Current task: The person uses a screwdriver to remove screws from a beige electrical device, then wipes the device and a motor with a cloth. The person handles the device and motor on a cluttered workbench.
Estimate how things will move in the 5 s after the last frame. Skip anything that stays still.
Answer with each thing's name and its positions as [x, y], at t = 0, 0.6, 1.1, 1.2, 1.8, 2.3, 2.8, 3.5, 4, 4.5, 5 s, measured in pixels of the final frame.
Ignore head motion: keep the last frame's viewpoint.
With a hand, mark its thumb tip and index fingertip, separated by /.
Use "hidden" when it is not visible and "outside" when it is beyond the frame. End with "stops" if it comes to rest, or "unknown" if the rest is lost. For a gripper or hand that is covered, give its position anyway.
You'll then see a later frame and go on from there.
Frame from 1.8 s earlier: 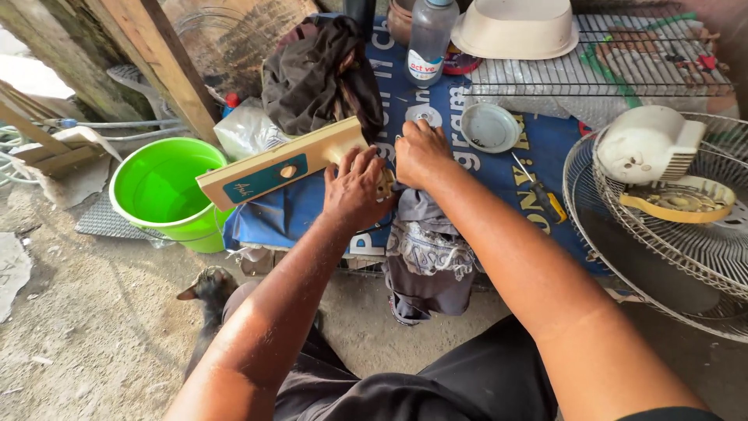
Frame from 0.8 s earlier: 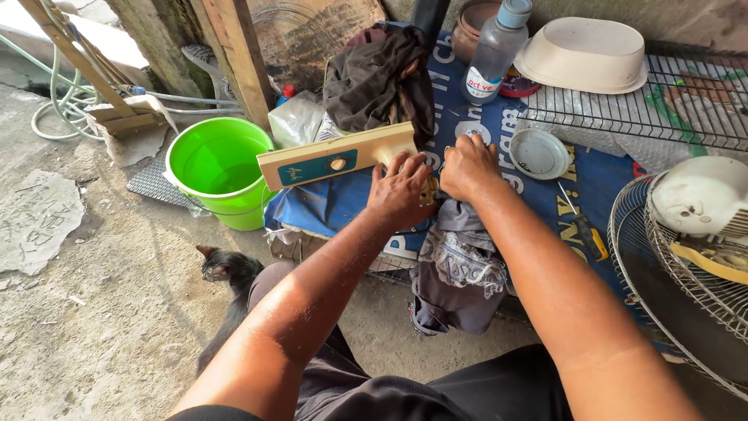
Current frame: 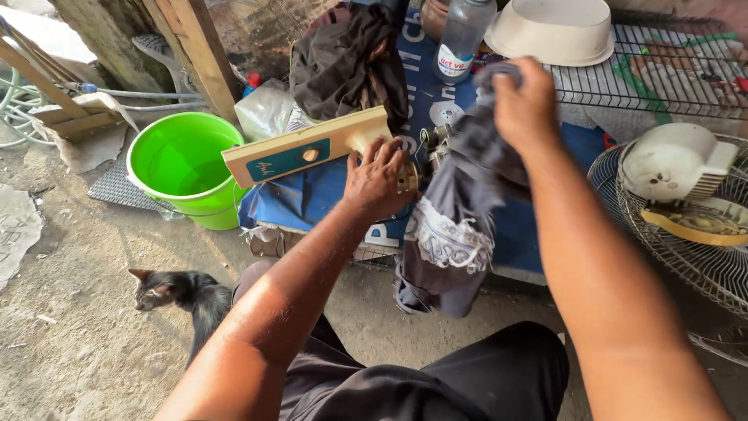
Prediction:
gray cloth with white lace print: [460, 201] [444, 242] [467, 212] [460, 198] [445, 226] [470, 220] [433, 257] [443, 245] [435, 249] [434, 258] [430, 266]
right hand: [500, 80]/[496, 78] [436, 161]/[431, 152] [515, 111]/[519, 108] [497, 87]/[491, 80] [456, 146]/[447, 134] [509, 134]/[508, 116] [439, 191]/[430, 177] [479, 176]/[473, 168] [450, 190]/[475, 153] [448, 191]/[452, 164] [429, 216]/[431, 212]

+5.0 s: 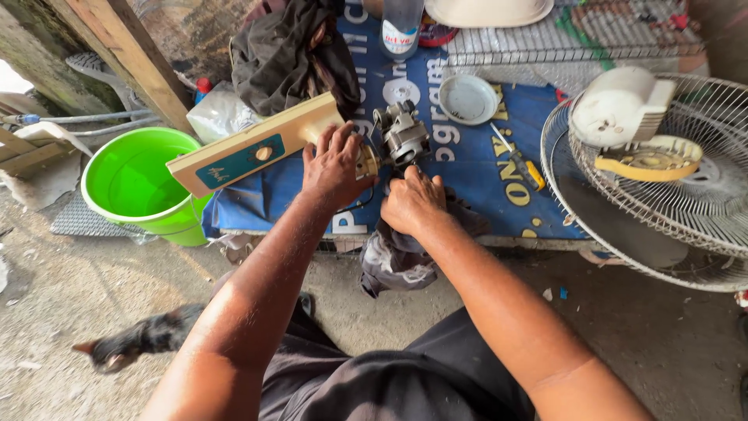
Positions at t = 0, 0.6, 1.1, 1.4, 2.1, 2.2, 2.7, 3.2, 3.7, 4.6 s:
gray cloth with white lace print: [403, 248] [393, 225] [425, 228] [432, 227] [432, 233] [435, 238] [491, 194] [442, 225] [456, 220] [436, 219]
right hand: [394, 199]/[397, 195] [391, 161]/[396, 140] [442, 178]/[441, 166] [464, 141]/[487, 139] [424, 194]/[433, 164] [433, 191]/[436, 165] [531, 95]/[566, 83] [408, 178]/[428, 115] [467, 148]/[471, 141] [428, 128]/[434, 121]

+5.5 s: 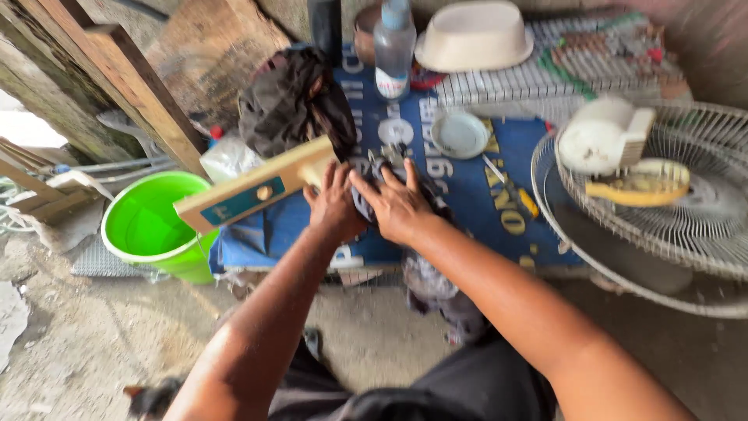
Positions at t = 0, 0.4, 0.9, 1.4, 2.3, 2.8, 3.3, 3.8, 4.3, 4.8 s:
beige fan base with attached motor: [293, 177] [293, 174] [298, 173] [296, 172] [294, 174] [293, 174] [294, 171] [300, 170] [283, 169] [261, 182]
gray cloth with white lace print: [430, 264] [440, 265] [414, 251] [420, 259] [439, 240] [425, 233] [440, 245] [458, 248] [466, 253] [384, 232]
left hand: [361, 222]/[354, 168] [368, 219]/[352, 172] [364, 217]/[352, 163] [362, 221]/[351, 163] [376, 216]/[353, 170] [376, 218]/[355, 172] [377, 216]/[354, 171] [371, 199]/[370, 140] [343, 196]/[323, 134] [326, 216]/[301, 153]
right hand: [383, 210]/[355, 171] [389, 247]/[374, 220] [366, 194]/[364, 159] [397, 220]/[398, 194] [446, 136]/[455, 145] [389, 143]/[397, 125] [439, 186]/[435, 176] [496, 193]/[490, 181] [524, 169]/[517, 164] [371, 174]/[355, 160]

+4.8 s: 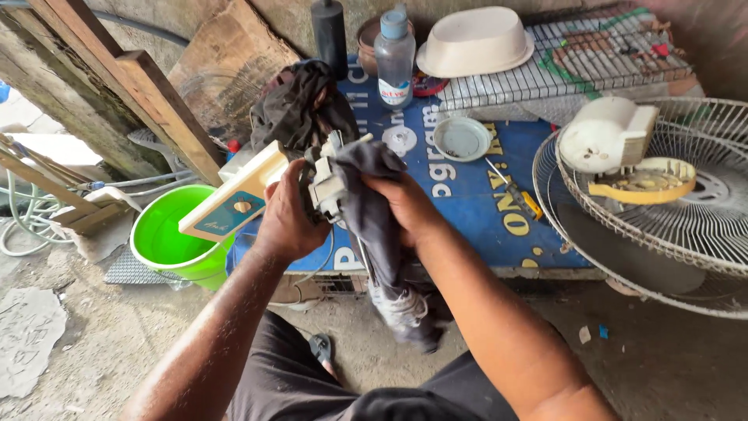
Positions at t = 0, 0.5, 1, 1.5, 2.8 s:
beige fan base with attached motor: [264, 187] [271, 189] [291, 171] [334, 161] [354, 164]
gray cloth with white lace print: [381, 234] [380, 240] [398, 241] [418, 231] [442, 214]
left hand: [326, 220]/[301, 159] [325, 221]/[308, 161] [344, 211]/[338, 148] [360, 196]/[365, 127] [356, 196]/[378, 143]
right hand: [366, 178]/[353, 165] [414, 167]/[386, 160] [420, 160]/[398, 155] [441, 121]/[436, 103] [444, 118]/[429, 106]

